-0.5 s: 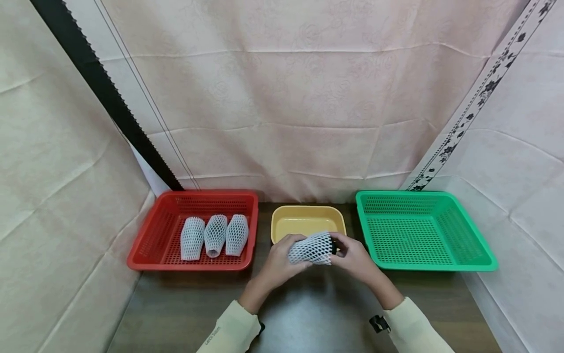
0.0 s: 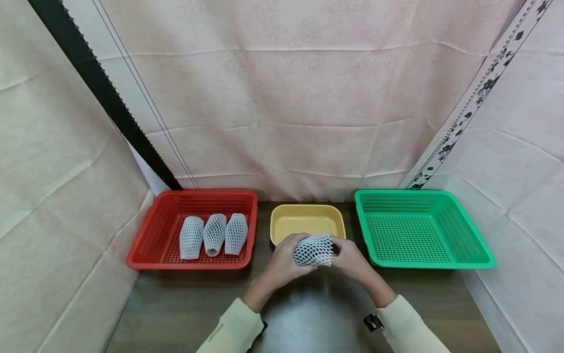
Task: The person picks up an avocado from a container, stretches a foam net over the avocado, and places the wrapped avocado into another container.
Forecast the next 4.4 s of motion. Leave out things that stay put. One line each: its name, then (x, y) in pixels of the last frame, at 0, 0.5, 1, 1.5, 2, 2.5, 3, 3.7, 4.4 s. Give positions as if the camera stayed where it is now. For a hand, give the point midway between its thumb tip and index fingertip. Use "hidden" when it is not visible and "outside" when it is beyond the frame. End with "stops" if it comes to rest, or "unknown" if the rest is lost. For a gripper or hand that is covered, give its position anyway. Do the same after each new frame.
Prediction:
dark green avocado: (311, 251) (311, 252) (311, 254) (303, 250) (281, 237) (261, 226) (241, 218) (203, 215) (177, 217)
white foam net sleeve: (313, 251) (315, 252) (315, 254) (307, 250) (287, 235) (266, 222) (245, 214) (206, 211) (179, 214)
left hand: (312, 251) (312, 252) (310, 253) (303, 251) (283, 237) (262, 223) (241, 217) (202, 214) (176, 220)
right hand: (317, 250) (314, 251) (311, 252) (310, 247) (305, 243) (283, 249) (258, 260) (244, 272) (245, 274)

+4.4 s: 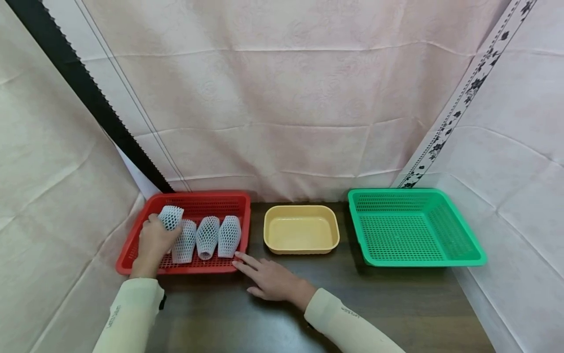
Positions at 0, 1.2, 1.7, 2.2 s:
dark green avocado: (168, 221) (162, 229) (166, 233) (168, 231)
white foam net sleeve: (170, 218) (163, 227) (167, 230) (169, 228)
left hand: (167, 224) (158, 235) (161, 235) (164, 233)

